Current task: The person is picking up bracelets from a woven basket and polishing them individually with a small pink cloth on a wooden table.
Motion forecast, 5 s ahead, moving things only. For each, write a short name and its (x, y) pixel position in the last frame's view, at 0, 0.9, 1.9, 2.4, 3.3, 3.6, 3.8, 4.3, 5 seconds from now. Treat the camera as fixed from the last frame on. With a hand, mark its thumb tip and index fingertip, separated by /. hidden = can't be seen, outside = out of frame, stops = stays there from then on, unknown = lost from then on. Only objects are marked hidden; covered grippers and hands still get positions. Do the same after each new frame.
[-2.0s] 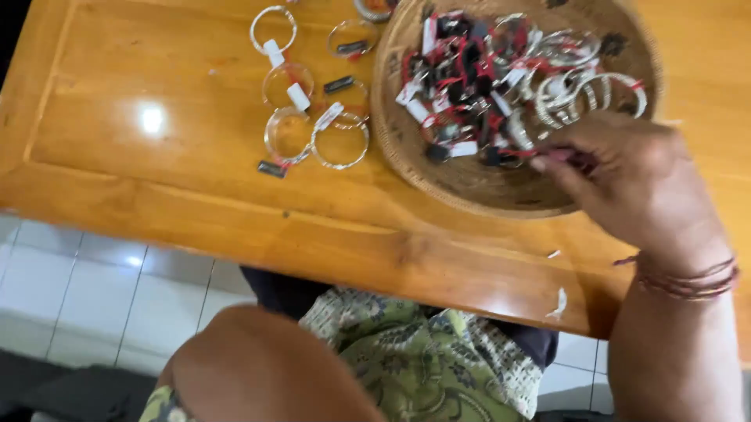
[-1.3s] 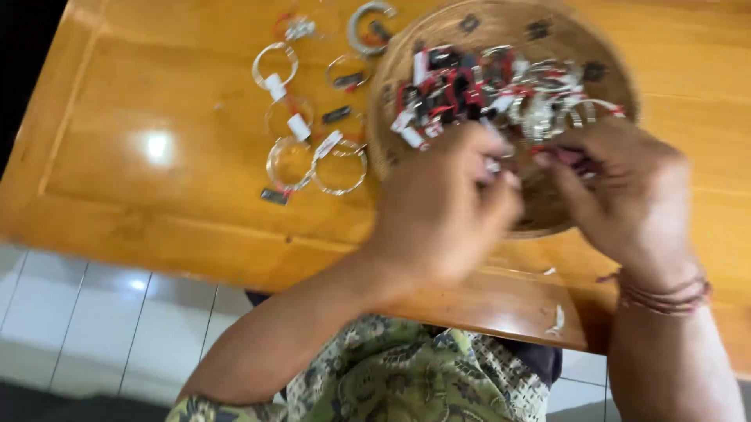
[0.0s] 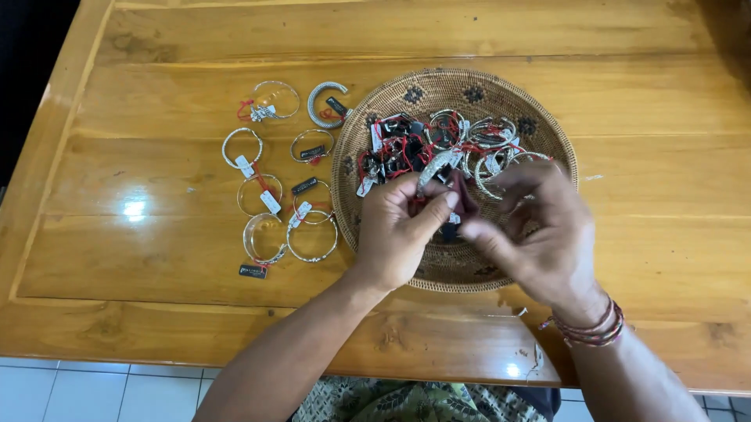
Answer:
small pink polishing cloth: (466, 197) (453, 189) (485, 229) (484, 233) (506, 251) (499, 248) (507, 254) (489, 209) (496, 213)
wide engraved silver bangle: (437, 171) (458, 209) (477, 222) (478, 229) (488, 246) (483, 229) (475, 229) (464, 212) (463, 211)
left hand: (454, 196)/(450, 205) (461, 213)/(470, 196) (467, 231)/(463, 237) (467, 237)/(468, 238) (473, 253)/(480, 257) (463, 236)/(467, 255) (451, 221)/(469, 235) (435, 197)/(462, 203) (433, 195)/(458, 201)
right hand: (474, 221)/(501, 177) (476, 210)/(472, 201) (474, 209)/(470, 219) (479, 196)/(474, 233) (506, 187)/(490, 217) (515, 189)/(495, 218) (501, 204)/(488, 233) (496, 209)/(484, 186) (497, 199)/(495, 189)

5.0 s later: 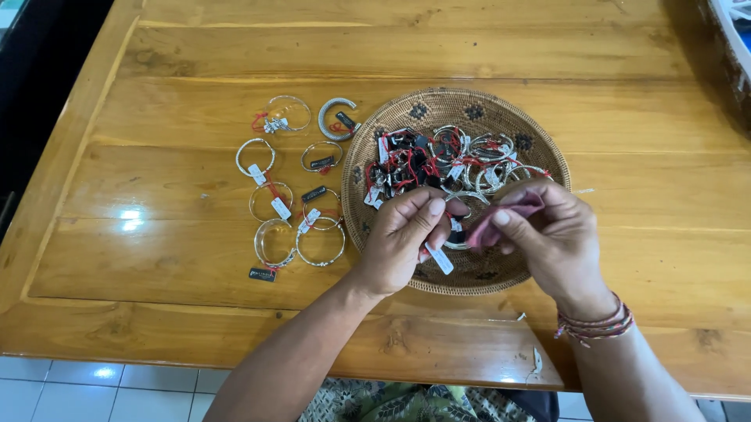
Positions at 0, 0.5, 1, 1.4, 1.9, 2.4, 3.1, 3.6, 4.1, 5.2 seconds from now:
small pink polishing cloth: (498, 222) (487, 237) (487, 240) (486, 237) (487, 229) (487, 232) (490, 235) (486, 248) (496, 254) (491, 237)
wide engraved silver bangle: (466, 220) (466, 229) (472, 246) (471, 247) (476, 238) (477, 242) (478, 242) (473, 246) (465, 233) (467, 224)
left hand: (440, 203)/(462, 209) (448, 209)/(469, 224) (463, 232)/(475, 252) (465, 236)/(472, 257) (464, 239)/(472, 256) (462, 250)/(467, 251) (469, 244)/(468, 252) (477, 255)/(478, 258) (455, 234)/(460, 229) (444, 218)/(458, 209)
right hand: (498, 208)/(497, 199) (492, 217)/(481, 233) (478, 225)/(466, 246) (481, 220)/(468, 242) (490, 223)/(482, 242) (492, 220)/(478, 239) (495, 223)/(483, 251) (479, 235)/(479, 255) (508, 245)/(496, 260) (493, 220)/(469, 249)

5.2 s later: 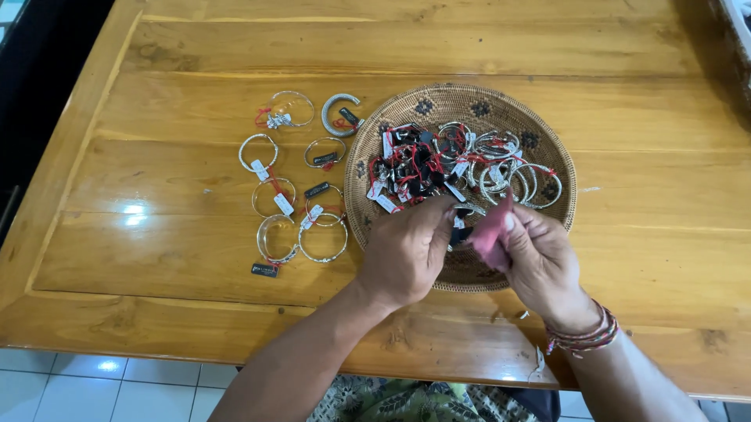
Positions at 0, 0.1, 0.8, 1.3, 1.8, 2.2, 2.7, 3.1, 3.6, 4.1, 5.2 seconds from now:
small pink polishing cloth: (493, 234) (486, 235) (481, 244) (480, 268) (501, 273) (495, 279) (481, 257) (478, 245) (483, 254) (486, 235) (511, 242)
wide engraved silver bangle: (469, 220) (465, 220) (472, 241) (471, 229) (477, 234) (472, 238) (465, 233) (464, 237) (461, 234) (469, 233) (485, 238)
left hand: (446, 214)/(460, 205) (442, 212)/(455, 207) (461, 223)/(469, 221) (458, 226)/(455, 220) (458, 221)/(465, 234) (461, 222)/(470, 231) (450, 221)/(470, 210) (463, 227)/(472, 213) (453, 218)/(467, 210) (463, 224)/(465, 218) (476, 237)/(483, 231)
right hand: (496, 217)/(471, 246) (491, 221)/(471, 246) (482, 219)/(475, 259) (489, 246)/(464, 248) (504, 264)/(476, 262) (493, 260)/(471, 291) (483, 235)/(470, 270) (466, 230)/(462, 252) (472, 225)/(463, 253) (481, 219)/(476, 215) (503, 207)/(493, 219)

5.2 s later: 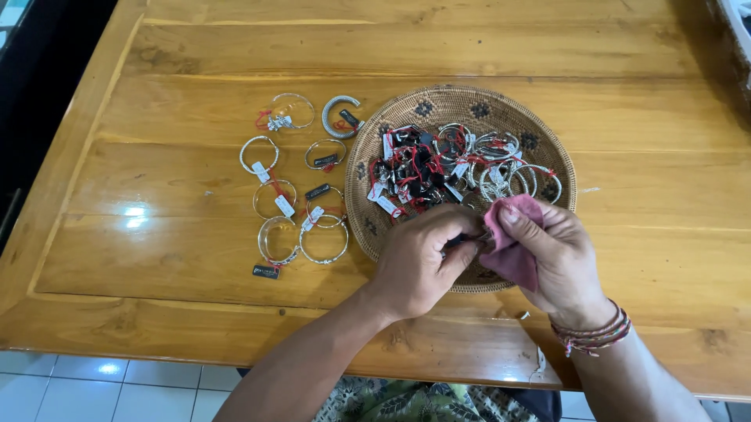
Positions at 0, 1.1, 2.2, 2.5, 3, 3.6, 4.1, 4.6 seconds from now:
small pink polishing cloth: (512, 241) (505, 241) (523, 234) (512, 240) (521, 235) (504, 234) (543, 252) (521, 216)
wide engraved silver bangle: (486, 238) (483, 238) (496, 252) (486, 247) (494, 241) (485, 241) (480, 214) (484, 235)
left hand: (476, 237)/(483, 231) (478, 249)/(491, 252) (481, 259)/(494, 266) (482, 255)/(489, 263) (483, 257)/(491, 263) (480, 247)/(481, 258) (478, 239)/(480, 251) (484, 251)/(486, 266)
right hand: (503, 207)/(494, 219) (514, 203)/(494, 213) (539, 206)/(510, 240) (523, 218)/(504, 242) (519, 209)/(501, 234) (487, 224)/(490, 242) (534, 237)/(525, 227) (500, 214)/(494, 228)

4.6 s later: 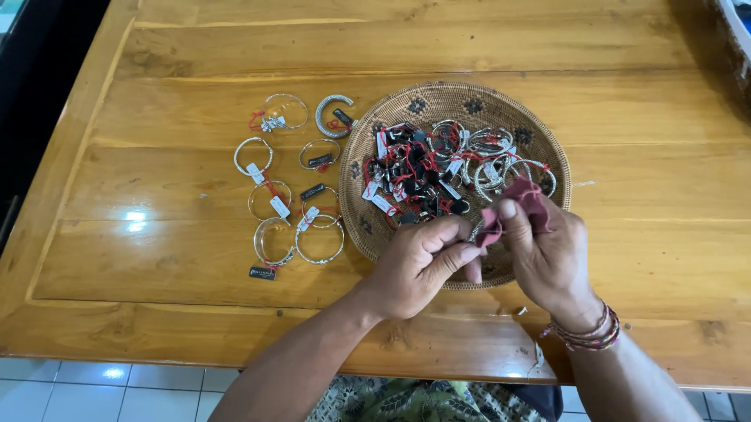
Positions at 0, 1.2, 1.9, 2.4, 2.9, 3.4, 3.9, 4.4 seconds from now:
small pink polishing cloth: (514, 211) (529, 224) (495, 247) (518, 233) (485, 253) (493, 246) (491, 232) (482, 240)
wide engraved silver bangle: (478, 231) (474, 226) (464, 235) (472, 226) (457, 230) (457, 230) (471, 223) (465, 225)
left hand: (477, 247)/(480, 262) (450, 222)/(467, 230) (451, 232)/(458, 220) (453, 231)/(457, 223) (442, 223)/(461, 207) (440, 219)/(462, 198) (447, 225)/(462, 204) (447, 229)/(458, 216)
right hand: (493, 210)/(488, 223) (505, 214)/(493, 231) (483, 242)/(477, 255) (503, 227)/(493, 245) (488, 245)/(464, 249) (479, 238)/(465, 241) (485, 222)/(483, 205) (477, 226)/(475, 219)

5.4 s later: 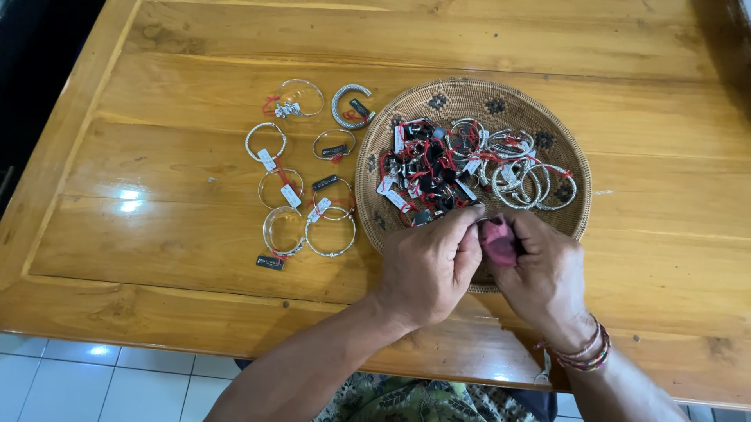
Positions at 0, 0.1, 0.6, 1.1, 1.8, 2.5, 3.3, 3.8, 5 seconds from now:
small pink polishing cloth: (498, 241) (499, 241) (497, 238) (503, 243) (507, 234) (493, 243) (494, 258) (489, 252) (515, 199)
wide engraved silver bangle: (486, 229) (486, 229) (490, 226) (484, 227) (488, 224) (481, 228) (451, 203) (497, 230) (510, 202)
left hand: (471, 229)/(482, 218) (474, 230)/(486, 218) (473, 231)/(487, 214) (464, 225)/(479, 210) (484, 231)/(490, 204) (467, 216)/(479, 227) (446, 204)/(466, 216) (473, 226)/(479, 242) (509, 217)/(508, 232)
right hand: (497, 230)/(496, 240) (497, 230)/(497, 245) (501, 233)/(499, 256) (492, 243)/(488, 235) (506, 227)/(499, 219) (493, 232)/(487, 225) (486, 245)/(480, 224) (479, 229)/(483, 225) (504, 176)/(504, 205)

